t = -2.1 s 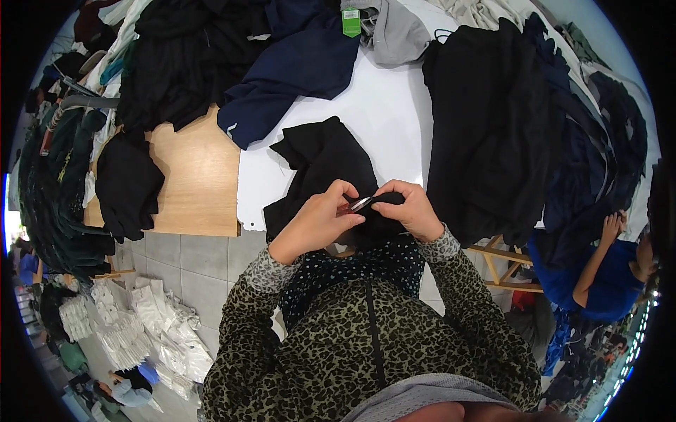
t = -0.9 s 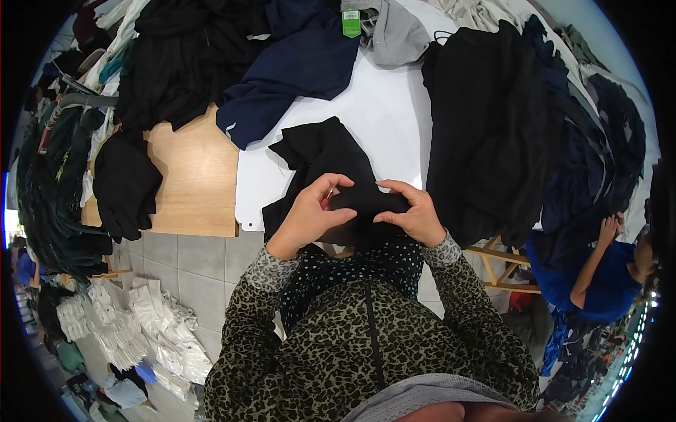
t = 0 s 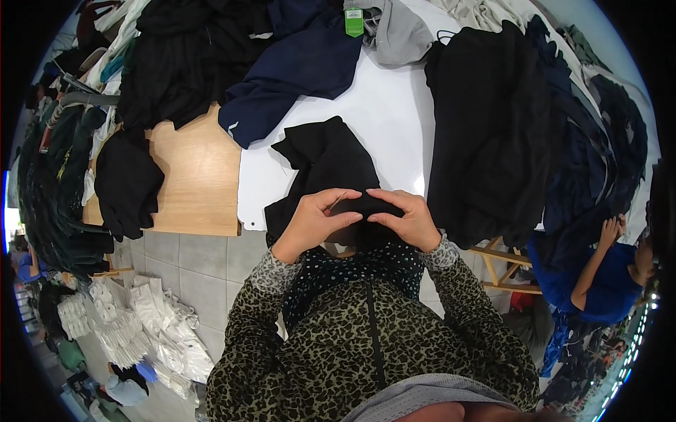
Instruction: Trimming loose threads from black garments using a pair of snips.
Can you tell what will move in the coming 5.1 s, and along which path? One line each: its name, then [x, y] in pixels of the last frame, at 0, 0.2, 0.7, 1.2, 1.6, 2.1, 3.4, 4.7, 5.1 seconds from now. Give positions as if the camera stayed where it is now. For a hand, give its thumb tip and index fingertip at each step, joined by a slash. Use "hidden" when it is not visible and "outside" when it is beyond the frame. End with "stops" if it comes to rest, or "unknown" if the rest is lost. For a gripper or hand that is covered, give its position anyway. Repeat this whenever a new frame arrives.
red-handled thread snips: [328, 207] [331, 205] [338, 201] [327, 206] [358, 208] [328, 187] [327, 190] [346, 181] [368, 188]
left hand: [357, 218]/[356, 196] [358, 218]/[357, 202] [360, 215]/[361, 206] [359, 211]/[362, 195] [363, 205]/[360, 203] [349, 187]/[349, 190] [348, 193]/[346, 189] [363, 188]/[358, 192] [370, 189]/[362, 187]
right hand: [373, 219]/[372, 192] [373, 215]/[373, 197] [368, 216]/[368, 196] [372, 214]/[376, 203] [369, 215]/[372, 203] [372, 205]/[372, 200] [369, 202]/[371, 194] [367, 204]/[367, 190] [374, 194]/[370, 183]

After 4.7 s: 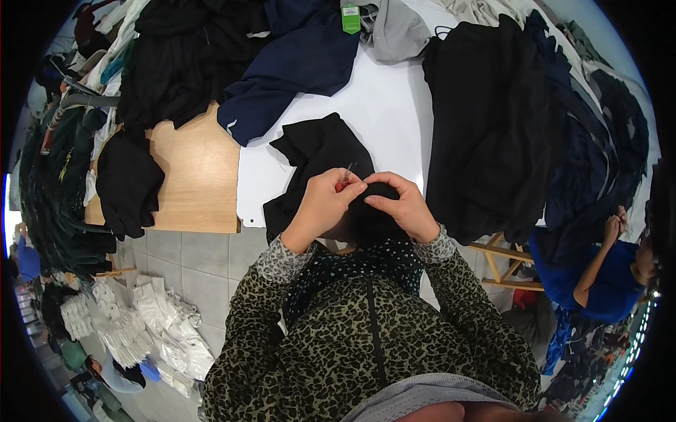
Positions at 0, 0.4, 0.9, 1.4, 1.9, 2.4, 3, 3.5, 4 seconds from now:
red-handled thread snips: [346, 176] [368, 183] [350, 181] [358, 193] [358, 194] [350, 186] [340, 192] [332, 197] [334, 200]
left hand: [364, 184]/[358, 187] [370, 184]/[363, 183] [357, 190]/[349, 171] [359, 204]/[351, 186] [361, 204]/[354, 186] [364, 198]/[356, 166] [360, 216]/[354, 196] [352, 214]/[351, 194] [351, 215]/[352, 199]
right hand: [367, 199]/[367, 186] [374, 190]/[370, 179] [376, 180]/[375, 180] [377, 179]/[375, 179] [376, 180]/[375, 181] [380, 178]/[376, 179] [427, 179]/[402, 178] [378, 217]/[375, 188] [376, 211]/[376, 194]

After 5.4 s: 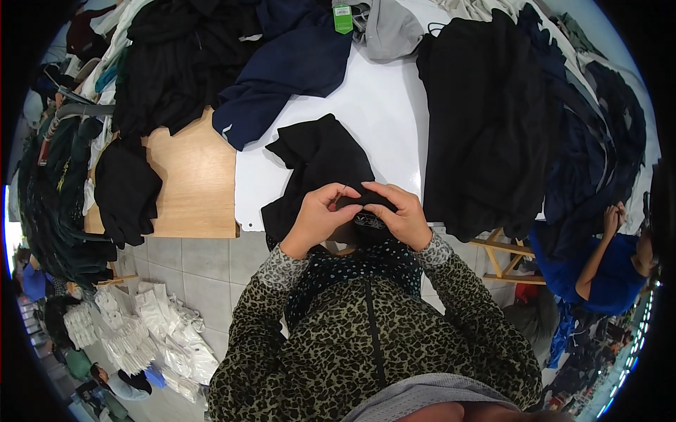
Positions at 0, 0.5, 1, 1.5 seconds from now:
red-handled thread snips: [338, 197] [336, 196] [339, 201] [358, 195]
left hand: [356, 209]/[355, 198] [358, 207]/[353, 195] [363, 208]/[358, 193] [361, 194]/[356, 190]

